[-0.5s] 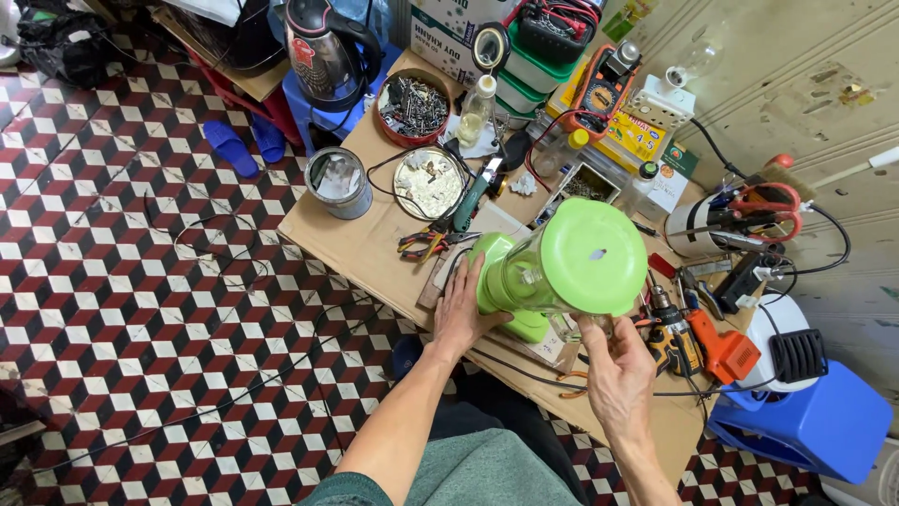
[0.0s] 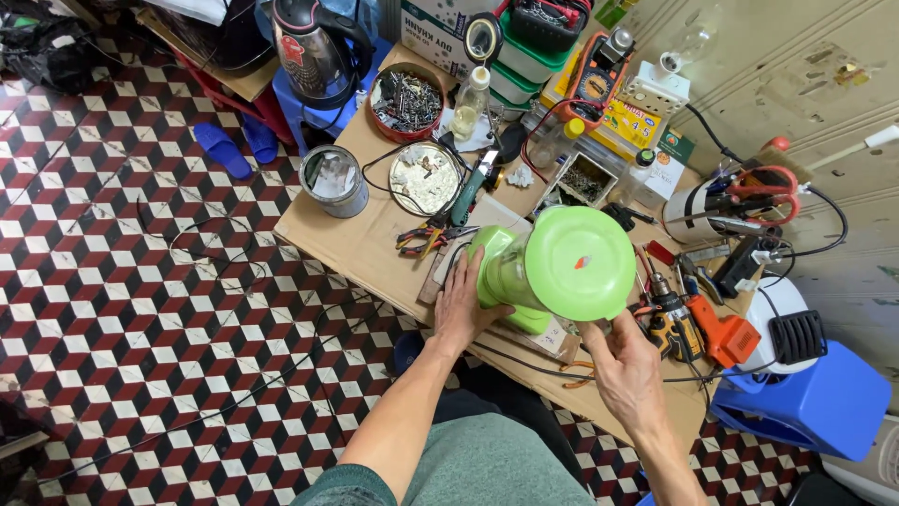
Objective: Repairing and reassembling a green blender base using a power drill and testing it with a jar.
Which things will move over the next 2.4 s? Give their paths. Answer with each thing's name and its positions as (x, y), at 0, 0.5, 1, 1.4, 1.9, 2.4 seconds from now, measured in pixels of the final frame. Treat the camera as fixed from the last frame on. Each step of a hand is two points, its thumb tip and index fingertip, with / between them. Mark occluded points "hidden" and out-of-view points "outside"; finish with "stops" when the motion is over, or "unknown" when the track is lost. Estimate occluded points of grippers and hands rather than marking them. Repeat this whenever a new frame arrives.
blender jar with green lid: (567, 266) (571, 256) (558, 254) (549, 253) (558, 264) (554, 260)
left hand: (510, 316)/(477, 246) (519, 317)/(488, 237) (522, 298)/(502, 235) (530, 296)/(518, 248) (543, 297)/(537, 255) (488, 275)/(473, 222)
right hand: (585, 320)/(593, 305) (586, 313)/(598, 306) (586, 304)/(593, 288) (582, 310)/(586, 295) (591, 317)/(594, 292) (593, 319)/(604, 275)

